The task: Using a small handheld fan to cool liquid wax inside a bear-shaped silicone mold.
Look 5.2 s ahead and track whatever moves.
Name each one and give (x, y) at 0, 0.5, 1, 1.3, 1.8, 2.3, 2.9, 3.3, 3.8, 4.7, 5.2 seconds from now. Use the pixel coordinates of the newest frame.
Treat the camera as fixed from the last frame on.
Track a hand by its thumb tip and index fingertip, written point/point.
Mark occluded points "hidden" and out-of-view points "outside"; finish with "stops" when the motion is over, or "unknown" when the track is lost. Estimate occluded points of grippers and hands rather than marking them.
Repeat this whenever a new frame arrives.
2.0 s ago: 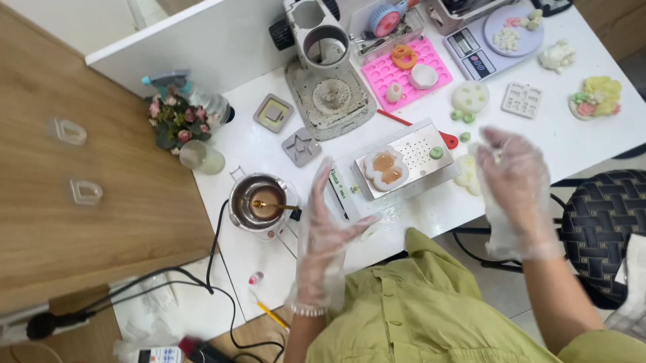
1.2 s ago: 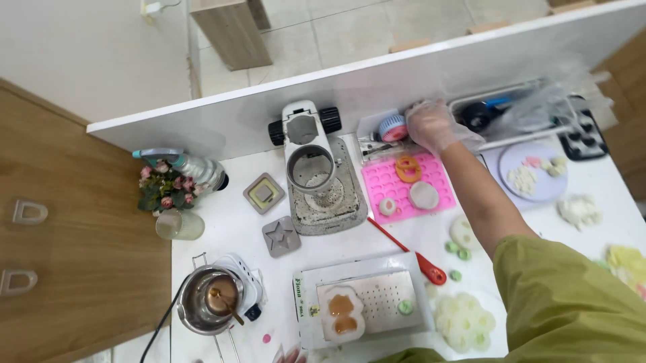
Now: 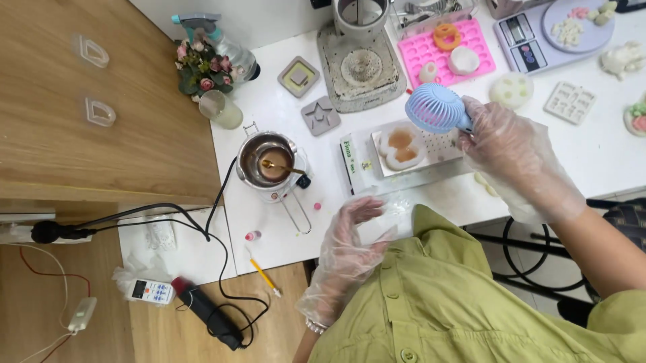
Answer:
blue and pink handheld fan: (444, 111) (456, 131) (457, 140) (456, 148) (432, 168) (427, 156) (425, 126) (457, 106) (440, 153) (426, 120) (461, 92)
left hand: (393, 235)/(370, 196) (403, 237)/(385, 199) (425, 199)/(366, 135) (424, 180)/(376, 122) (409, 163)/(383, 128) (408, 168)/(383, 130) (406, 170)/(384, 135) (416, 168)/(378, 124) (404, 162)/(377, 125) (408, 170)/(380, 133) (419, 168)/(376, 125)
right hand: (461, 137)/(459, 110) (462, 141)/(470, 114) (453, 143)/(460, 123) (438, 180)/(451, 167) (423, 209)/(438, 186) (416, 201)/(425, 181) (394, 176)/(407, 161) (425, 151)/(434, 141) (423, 193)/(431, 179) (392, 167)/(398, 159) (423, 143)/(434, 144)

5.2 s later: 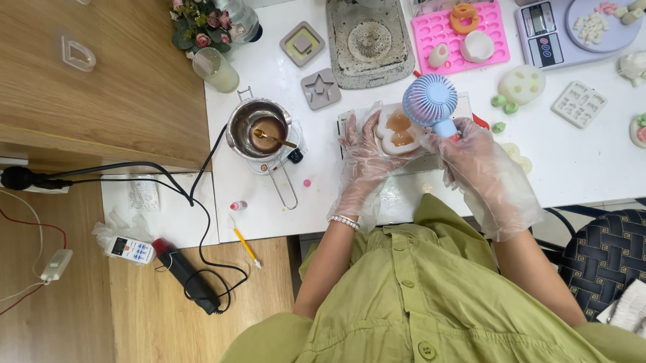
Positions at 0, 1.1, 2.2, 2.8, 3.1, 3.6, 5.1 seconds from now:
blue and pink handheld fan: (434, 107) (392, 157) (447, 121) (406, 170) (396, 178) (444, 114) (454, 87)
left hand: (418, 159)/(375, 109) (405, 153)/(390, 121) (421, 158)/(378, 110) (395, 146)/(375, 114) (405, 154)/(375, 112) (417, 160)/(378, 109) (418, 156)/(379, 107)
right hand: (421, 136)/(435, 137) (397, 189)/(410, 168) (439, 154)/(448, 149) (413, 200)/(423, 181) (407, 207)/(415, 180) (444, 150)/(445, 139) (464, 124)/(463, 107)

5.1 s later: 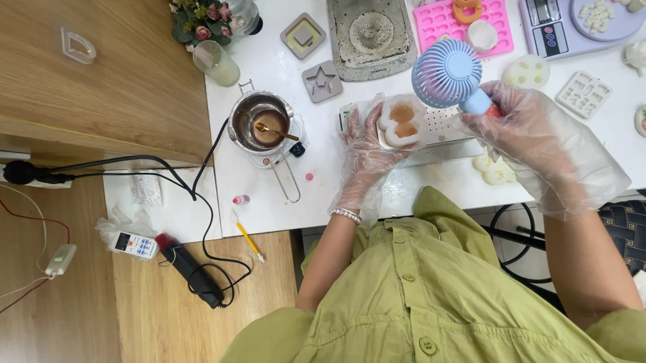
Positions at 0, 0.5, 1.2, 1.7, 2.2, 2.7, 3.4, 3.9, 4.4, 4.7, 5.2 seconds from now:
blue and pink handheld fan: (454, 81) (451, 105) (428, 147) (397, 162) (396, 136) (381, 132) (391, 106) (392, 105) (388, 106) (386, 109) (381, 115)
left hand: (419, 151)/(378, 102) (418, 153)/(378, 104) (414, 154)/(387, 98) (404, 156)/(382, 109) (390, 173)/(378, 156) (402, 159)/(396, 151) (398, 135)/(388, 132) (403, 131)/(387, 138) (399, 132)/(382, 143) (396, 136)/(381, 147) (392, 139)/(376, 151)
right hand: (464, 118)/(464, 101) (463, 142)/(462, 123) (435, 177)/(444, 156) (409, 191)/(421, 168) (398, 180)/(418, 153) (412, 197)/(412, 174) (501, 149)/(500, 148) (500, 156)/(496, 155) (487, 163)/(486, 159) (481, 159)/(480, 158) (474, 158)/(474, 155)

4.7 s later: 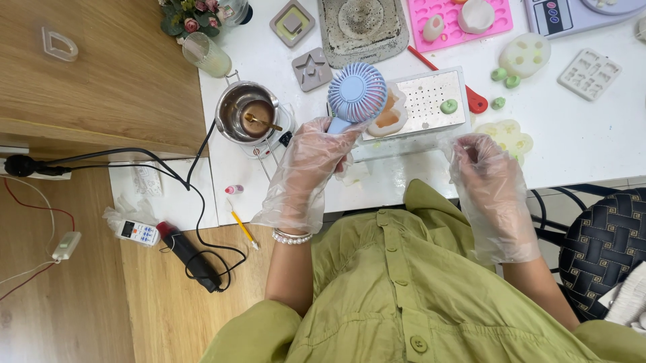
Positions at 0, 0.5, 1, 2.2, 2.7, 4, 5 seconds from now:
blue and pink handheld fan: (353, 101) (349, 107) (358, 110) (381, 121) (424, 134) (404, 82) (393, 149)
left hand: (362, 128)/(352, 139) (359, 132)/(347, 144) (368, 134)/(357, 147) (395, 157)/(395, 138) (435, 180)/(428, 159) (388, 185)/(378, 174) (393, 175)/(344, 115)
right hand: (456, 149)/(456, 148) (449, 148)/(451, 144) (450, 150)/(452, 147) (394, 188)/(406, 144) (419, 169)/(426, 141) (424, 112)/(417, 96) (397, 183)/(409, 161)

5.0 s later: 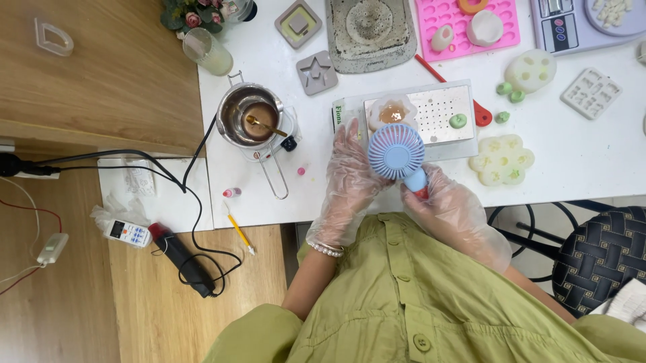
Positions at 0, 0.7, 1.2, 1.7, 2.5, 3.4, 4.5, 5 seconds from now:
blue and pink handheld fan: (401, 158) (436, 147) (392, 170) (403, 129) (405, 176) (387, 183) (392, 183) (396, 181)
left hand: (398, 183)/(352, 121) (410, 161)/(372, 100) (401, 156)/(377, 107) (403, 163)/(375, 107) (399, 153)/(371, 105) (416, 159)/(377, 103) (411, 165)/(382, 105) (385, 147)/(381, 109)
right hand: (404, 193)/(416, 171) (431, 179)/(443, 169) (404, 201)/(405, 177) (403, 169)/(409, 159) (415, 204)/(412, 188) (406, 207)/(406, 189) stops

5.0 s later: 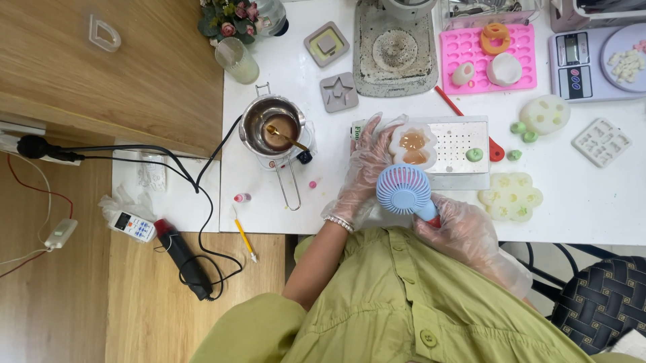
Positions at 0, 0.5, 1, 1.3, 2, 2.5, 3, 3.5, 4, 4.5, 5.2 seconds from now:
blue and pink handheld fan: (409, 195) (417, 194) (423, 185) (443, 152) (453, 117) (462, 124) (451, 124) (420, 164) (414, 192) (434, 204) (459, 185)
left hand: (400, 162)/(400, 126) (417, 168)/(398, 121) (413, 166)/(396, 124) (422, 182)/(394, 123) (428, 178)/(396, 119) (425, 180)/(395, 120) (429, 179)/(397, 119) (417, 182)/(398, 122) (407, 162)/(395, 124) (424, 177)/(393, 122) (425, 176)/(394, 123)
right hand: (416, 222)/(417, 201) (422, 222)/(420, 202) (421, 214)/(431, 200) (440, 181)/(439, 175) (458, 150)/(458, 147) (464, 158)/(467, 155) (452, 156)/(458, 152) (428, 200)/(436, 189) (425, 222)/(427, 204) (432, 232)/(432, 216) (445, 209)/(453, 202)

